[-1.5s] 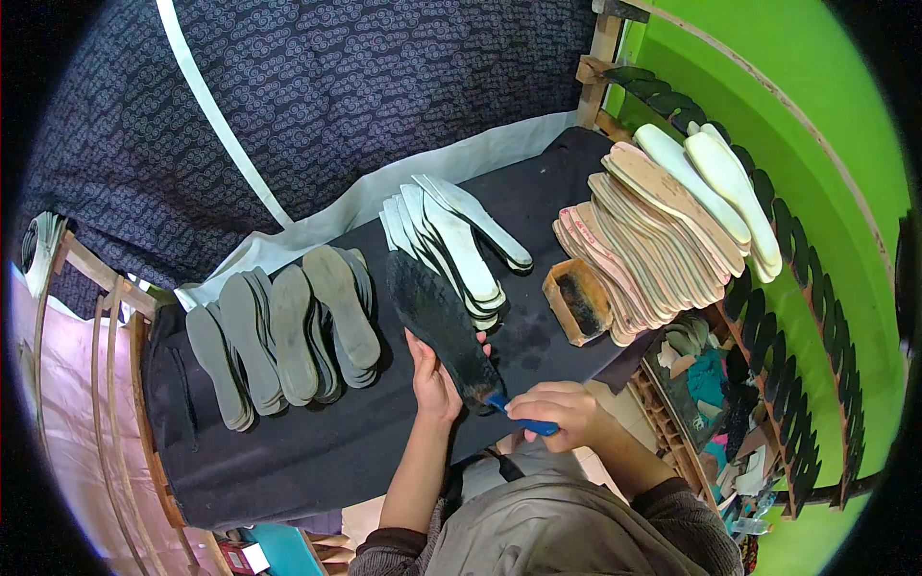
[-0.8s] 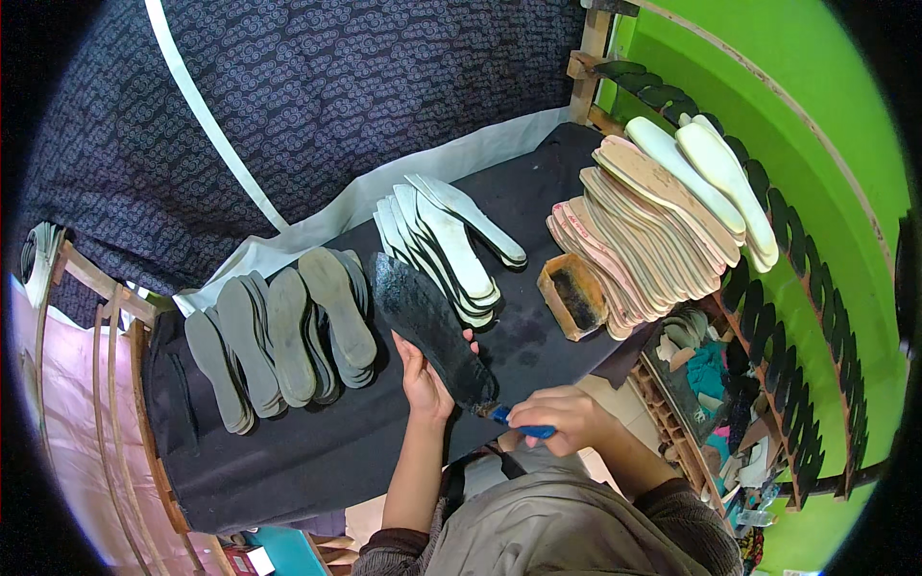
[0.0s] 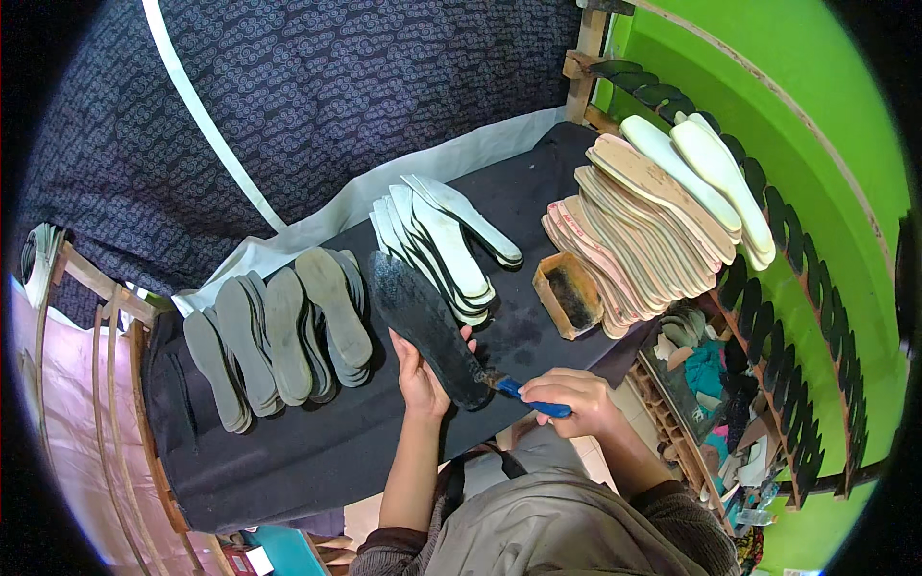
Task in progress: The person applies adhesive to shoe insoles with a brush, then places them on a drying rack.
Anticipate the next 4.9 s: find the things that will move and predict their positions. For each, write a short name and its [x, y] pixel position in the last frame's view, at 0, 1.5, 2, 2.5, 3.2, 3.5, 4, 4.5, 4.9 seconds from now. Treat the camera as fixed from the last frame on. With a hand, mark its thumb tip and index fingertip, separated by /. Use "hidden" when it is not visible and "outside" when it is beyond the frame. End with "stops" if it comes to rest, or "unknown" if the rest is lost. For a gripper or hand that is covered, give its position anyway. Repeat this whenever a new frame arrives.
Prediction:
blue-handled glue brush: [524, 395] [510, 358] [498, 334] [500, 303] [494, 325] [468, 341] [478, 398] [530, 404] [593, 313]
black insole: [426, 330] [453, 331] [451, 332] [462, 334] [468, 336] [469, 336] [452, 332] [436, 333] [442, 333]
left hand: [401, 340]/[402, 313] [426, 338]/[427, 310] [426, 338]/[429, 310] [435, 340]/[438, 311] [440, 342]/[443, 315] [442, 343]/[443, 315] [432, 346]/[433, 314] [413, 344]/[414, 315] [415, 344]/[420, 315]
right hand: [534, 411]/[530, 396] [530, 377]/[523, 360] [524, 362]/[519, 345] [523, 328]/[514, 310] [517, 346]/[506, 328] [498, 364]/[486, 346] [507, 423]/[490, 411] [548, 419]/[541, 404] [601, 327]/[599, 306]

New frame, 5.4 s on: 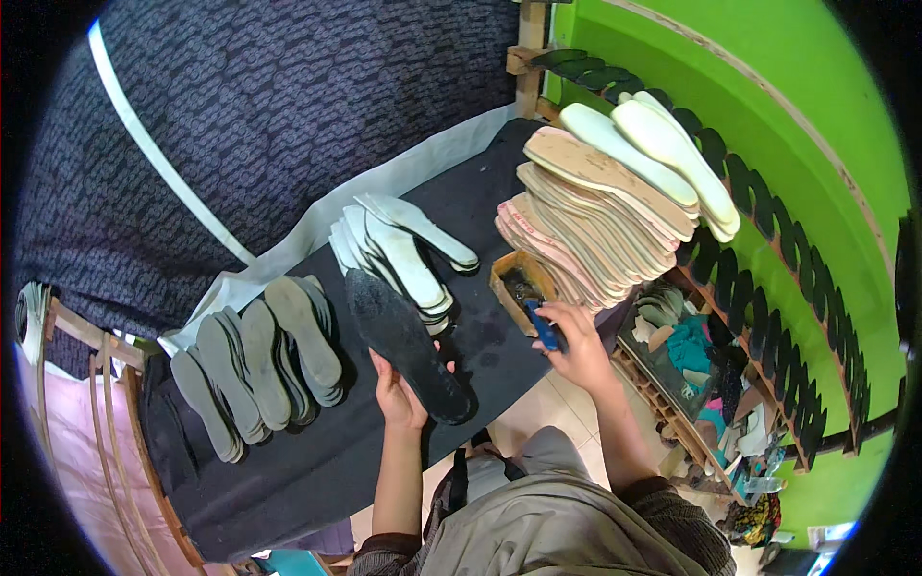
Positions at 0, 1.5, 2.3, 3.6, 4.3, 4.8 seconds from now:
black insole: [406, 346] [804, 312] hidden [901, 311] hidden hidden
left hand: [373, 356]/[397, 330] [792, 307]/[788, 279] unknown
right hand: [543, 342]/[543, 312] [762, 407]/[797, 379] unknown

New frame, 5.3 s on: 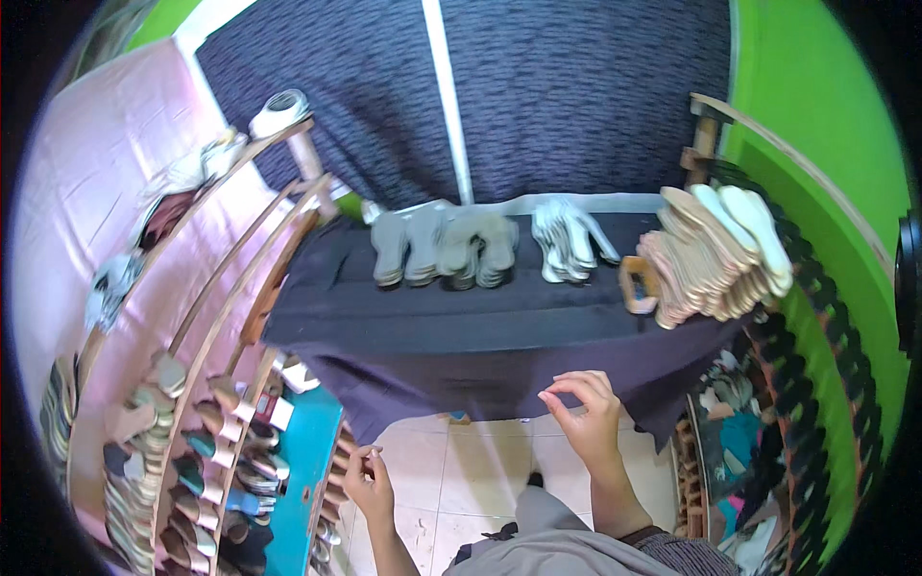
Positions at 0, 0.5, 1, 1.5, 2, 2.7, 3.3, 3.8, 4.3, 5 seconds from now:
blue-handled glue brush: [638, 289] [638, 289] [638, 289] [638, 289] [638, 289] [638, 289] [638, 289] [638, 289] [646, 283] [564, 224]
black insole: [343, 259] [343, 259] [343, 259] [341, 264] [335, 264] [383, 275] [508, 302] [545, 294] [552, 244] [545, 251]
left hand: [374, 450]/[378, 452] [309, 389]/[307, 390] [330, 302]/[325, 298] [350, 294]/[331, 280] [338, 291]/[321, 282] [373, 314]/[372, 298] [501, 325]/[506, 307] [533, 321]/[546, 302] [532, 256]/[563, 260] [527, 254]/[527, 251]
right hand: [545, 397]/[555, 390] [389, 300]/[393, 292] [357, 263]/[356, 255] [346, 260]/[345, 254] [346, 286]/[353, 283] [394, 313]/[401, 301] [551, 355]/[553, 343] [624, 330]/[650, 308] [645, 287]/[652, 281] [563, 237]/[562, 218]

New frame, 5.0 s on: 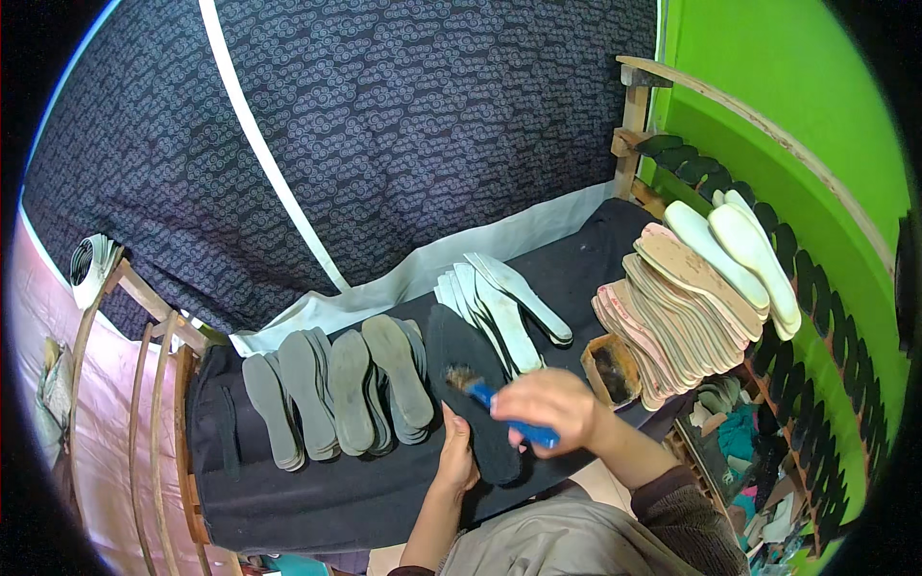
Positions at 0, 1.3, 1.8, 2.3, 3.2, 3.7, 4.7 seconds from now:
blue-handled glue brush: [503, 406] [476, 383] [456, 406] [454, 419] [482, 373] [478, 391] [470, 443]
black insole: [473, 393] [457, 396] [447, 402] [445, 403] [447, 403] [445, 397] [430, 394]
left hand: [450, 414]/[444, 385] [441, 420]/[459, 394] [431, 424]/[445, 402] [422, 423]/[422, 402] [432, 425]/[453, 399] [431, 424]/[452, 398] [412, 415]/[420, 386]
right hand: [506, 423]/[500, 407] [483, 410]/[475, 393] [473, 427]/[457, 413] [464, 438]/[450, 425] [493, 400]/[481, 383] [481, 414]/[476, 398] [481, 461]/[465, 447]

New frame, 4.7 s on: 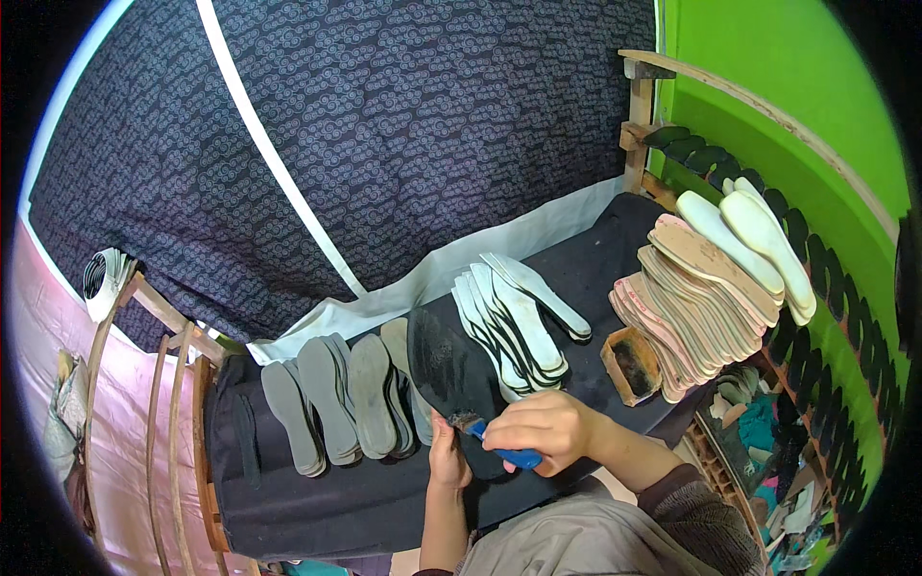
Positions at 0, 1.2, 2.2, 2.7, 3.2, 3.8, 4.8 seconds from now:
blue-handled glue brush: [496, 439] [503, 374] [486, 451] [510, 468] [544, 419] [486, 399] [487, 410]
black insole: [454, 392] [472, 395] [447, 387] [438, 384] [423, 384] [445, 387] [462, 386]
left hand: [436, 415]/[443, 386] [454, 421]/[474, 394] [400, 420]/[439, 384] [398, 414]/[438, 378] [403, 405]/[445, 384] [426, 412]/[443, 382] [447, 412]/[457, 381]
right hand: [506, 457]/[491, 443] [504, 393]/[499, 376] [496, 472]/[483, 458] [520, 482]/[508, 472] [555, 433]/[546, 421] [489, 421]/[486, 405] [509, 424]/[488, 415]

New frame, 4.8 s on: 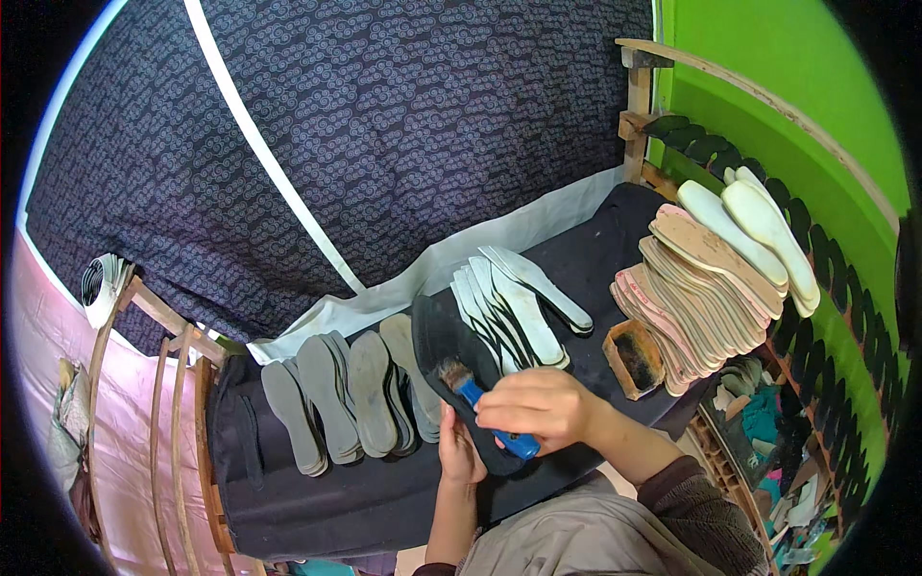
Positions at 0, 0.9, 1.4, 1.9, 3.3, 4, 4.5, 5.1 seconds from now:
blue-handled glue brush: [487, 409] [500, 407] [501, 393] [501, 445] [489, 401] [505, 379] [511, 378] [495, 442]
black insole: [462, 383] [447, 386] [444, 387] [427, 386] [483, 401] [488, 397] [488, 393] [461, 385]
left hand: [447, 409]/[458, 377] [426, 407]/[449, 377] [428, 414]/[452, 384] [422, 411]/[430, 376] [460, 424]/[484, 399] [468, 421]/[485, 394] [473, 417]/[487, 389] [446, 417]/[453, 383]
right hand: [509, 423]/[487, 415] [504, 429]/[500, 413] [505, 421]/[503, 401] [515, 456]/[500, 452] [505, 425]/[489, 410] [504, 409]/[500, 386] [512, 404]/[506, 385] [505, 462]/[493, 450]

